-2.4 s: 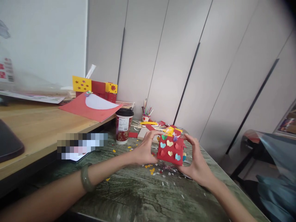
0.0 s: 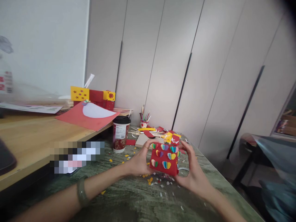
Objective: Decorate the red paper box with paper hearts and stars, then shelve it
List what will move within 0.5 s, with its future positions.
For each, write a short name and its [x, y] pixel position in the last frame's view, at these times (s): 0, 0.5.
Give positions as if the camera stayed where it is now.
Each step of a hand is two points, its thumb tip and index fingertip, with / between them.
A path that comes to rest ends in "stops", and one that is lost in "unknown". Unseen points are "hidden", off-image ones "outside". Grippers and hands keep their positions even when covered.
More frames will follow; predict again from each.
red paper box with hearts and stars: [164, 159] [168, 154]
left hand: [161, 174]/[158, 143] [159, 167]/[161, 140]
right hand: [175, 170]/[181, 143] [174, 166]/[186, 139]

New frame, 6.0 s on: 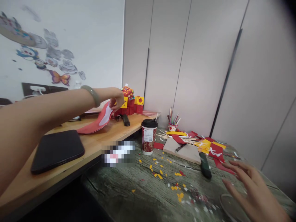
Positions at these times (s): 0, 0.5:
yellow and red patterned paper craft: [124, 102] [128, 111]
left hand: [112, 110]/[118, 114] [127, 103]/[130, 101]
right hand: [225, 179]/[222, 165] [220, 182]/[216, 168]

